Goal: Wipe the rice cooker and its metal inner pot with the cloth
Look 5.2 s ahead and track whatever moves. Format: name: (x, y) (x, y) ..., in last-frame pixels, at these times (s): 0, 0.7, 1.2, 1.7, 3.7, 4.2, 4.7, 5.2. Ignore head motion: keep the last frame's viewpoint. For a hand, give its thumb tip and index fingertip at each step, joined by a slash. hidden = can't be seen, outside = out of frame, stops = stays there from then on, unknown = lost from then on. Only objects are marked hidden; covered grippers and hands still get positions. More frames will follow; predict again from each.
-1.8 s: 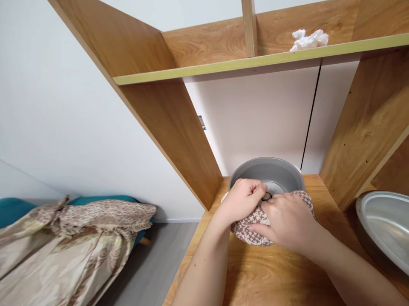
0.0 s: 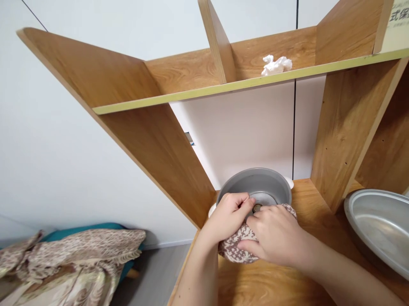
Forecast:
brown and white patterned cloth: (246, 238) (253, 242) (256, 241) hidden hidden hidden hidden outside
metal inner pot: (381, 229) (381, 229) (381, 229) (381, 229) (381, 229) (386, 231) (311, 241) (304, 234)
white rice cooker: (253, 201) (254, 204) (254, 205) (250, 203) (241, 190) stops
left hand: (255, 197)/(239, 212) (252, 195)/(239, 210) (252, 196)/(240, 211) (255, 196)/(242, 213) (356, 238)/(329, 212) (363, 218)/(351, 213) (283, 260)/(277, 243) (263, 259)/(259, 242)
right hand: (239, 245)/(252, 231) (250, 245)/(267, 234) (256, 249)/(273, 234) unknown

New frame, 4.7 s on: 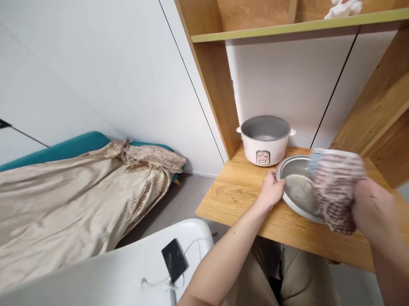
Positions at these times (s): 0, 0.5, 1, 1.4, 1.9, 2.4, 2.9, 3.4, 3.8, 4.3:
brown and white patterned cloth: hidden (275, 198) (277, 198) (276, 197) (275, 202) (270, 197) (267, 194) (270, 191) (277, 193) hidden
metal inner pot: (305, 187) (302, 181) (298, 179) (298, 182) (298, 189) (292, 187) (285, 185) (286, 184) (292, 184) (296, 188)
left hand: (284, 181)/(283, 173) (270, 178)/(270, 170) (267, 177)/(270, 164) (269, 177)/(269, 162) (269, 181)/(265, 165) (266, 178)/(265, 166) (268, 171)/(265, 165) (265, 173)/(264, 166) (267, 171)/(273, 157) (284, 167)/(285, 151)

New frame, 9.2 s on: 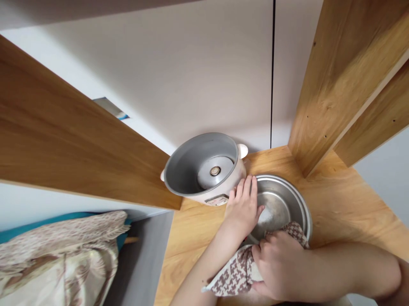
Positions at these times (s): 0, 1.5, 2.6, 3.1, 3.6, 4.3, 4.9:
left hand: (260, 203)/(254, 177) (247, 199)/(254, 177) stops

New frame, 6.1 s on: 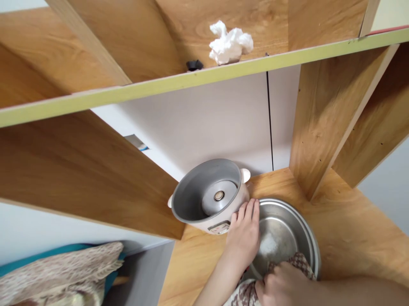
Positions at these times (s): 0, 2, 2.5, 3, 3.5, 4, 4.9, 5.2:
brown and white patterned cloth: (251, 293) hidden hidden hidden (246, 299) (245, 302) stops

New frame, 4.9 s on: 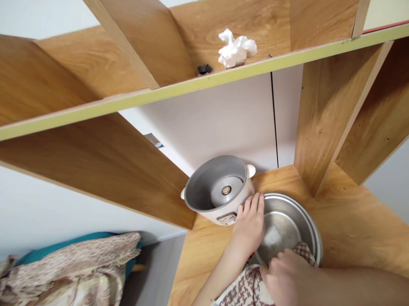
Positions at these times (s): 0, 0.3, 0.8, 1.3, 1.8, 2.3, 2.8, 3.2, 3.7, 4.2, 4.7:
right hand: (258, 303)/(268, 281) (264, 285)/(269, 279) (263, 290)/(269, 280) outside/(269, 280) outside/(270, 279) outside/(271, 278) outside/(270, 279) outside/(269, 279) (261, 295)/(270, 280) (264, 289)/(270, 279) (258, 305)/(270, 280)

